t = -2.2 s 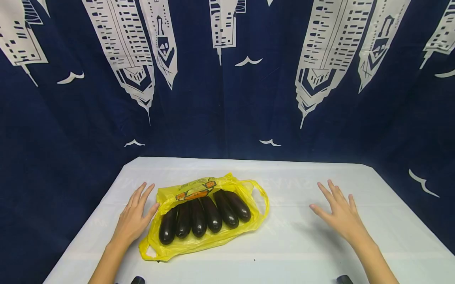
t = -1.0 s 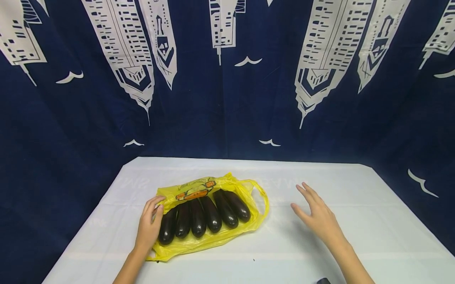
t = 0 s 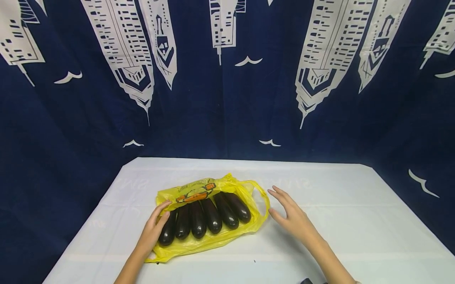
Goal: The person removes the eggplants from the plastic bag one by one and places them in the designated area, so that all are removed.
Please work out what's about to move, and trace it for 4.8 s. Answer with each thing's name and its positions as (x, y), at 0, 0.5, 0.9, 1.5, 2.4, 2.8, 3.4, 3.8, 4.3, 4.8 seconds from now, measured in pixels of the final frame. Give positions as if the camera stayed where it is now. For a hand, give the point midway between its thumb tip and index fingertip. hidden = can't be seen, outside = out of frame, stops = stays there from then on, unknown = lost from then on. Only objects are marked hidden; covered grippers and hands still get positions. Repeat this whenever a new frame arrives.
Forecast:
dark purple eggplant: (238, 207) (238, 207) (238, 207) (239, 208) (239, 208) (240, 209) (241, 210) (244, 213) (251, 216) (262, 221)
right hand: (273, 200) (255, 205) (243, 208) (240, 210) (241, 213) (243, 214) (247, 216) (252, 219) (262, 227) (275, 230)

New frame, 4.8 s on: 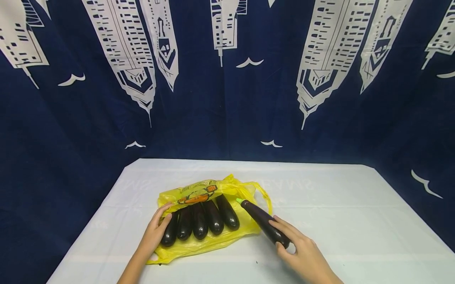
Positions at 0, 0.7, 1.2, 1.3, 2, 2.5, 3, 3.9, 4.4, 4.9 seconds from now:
dark purple eggplant: (264, 222) (280, 204) (280, 208) (280, 210) (276, 218) stops
right hand: (276, 231) (290, 214) (288, 217) (287, 218) (281, 225) (279, 227) (279, 225) (264, 219) (251, 212) (239, 208)

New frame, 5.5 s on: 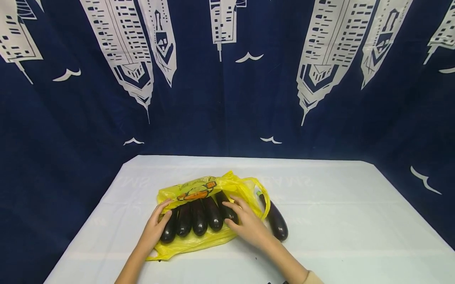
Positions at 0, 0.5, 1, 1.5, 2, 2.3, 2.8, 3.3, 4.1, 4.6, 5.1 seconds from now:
dark purple eggplant: (227, 208) (226, 208) (227, 208) (228, 208) (228, 208) (231, 209) (237, 214) (241, 218) (258, 218) (277, 204) (295, 198)
right hand: (229, 211) (226, 216) (227, 217) (231, 217) (232, 217) (235, 218) (240, 220) (247, 226) (270, 231) (291, 218) (306, 208)

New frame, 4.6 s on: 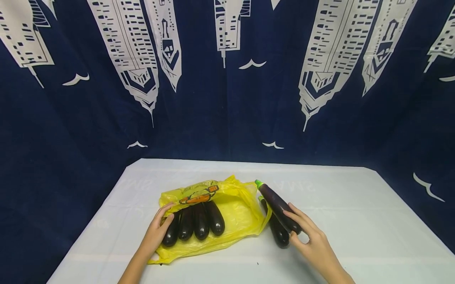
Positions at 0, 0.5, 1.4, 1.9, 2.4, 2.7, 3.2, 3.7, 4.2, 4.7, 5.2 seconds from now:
dark purple eggplant: (279, 208) (297, 203) (289, 212) (287, 215) stops
right hand: (293, 222) (308, 213) (297, 219) (294, 223) (292, 223) (292, 222) (289, 220) (280, 222) (266, 220) (249, 214) (225, 213)

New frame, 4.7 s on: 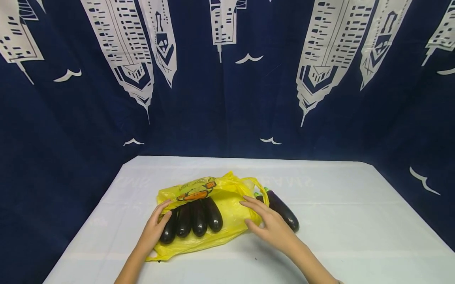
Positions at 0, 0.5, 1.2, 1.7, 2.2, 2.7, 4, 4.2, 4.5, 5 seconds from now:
dark purple eggplant: (213, 214) (213, 214) (211, 214) (212, 213) (214, 213) (217, 212) (232, 212) (235, 212) (240, 213) (258, 211)
right hand: (247, 211) (223, 210) (208, 214) (212, 218) (215, 217) (219, 217) (239, 222) (243, 222) (249, 224) (266, 223)

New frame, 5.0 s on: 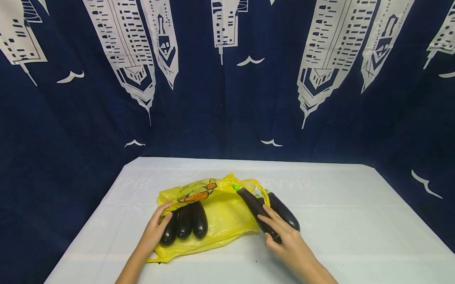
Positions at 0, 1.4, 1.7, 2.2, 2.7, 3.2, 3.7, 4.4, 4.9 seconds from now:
dark purple eggplant: (258, 213) (296, 203) (296, 206) (299, 207) (297, 209) (295, 211) (296, 211) (294, 207) (294, 207)
right hand: (267, 225) (303, 210) (303, 212) (307, 215) (305, 218) (304, 223) (308, 220) (297, 218) (286, 221)

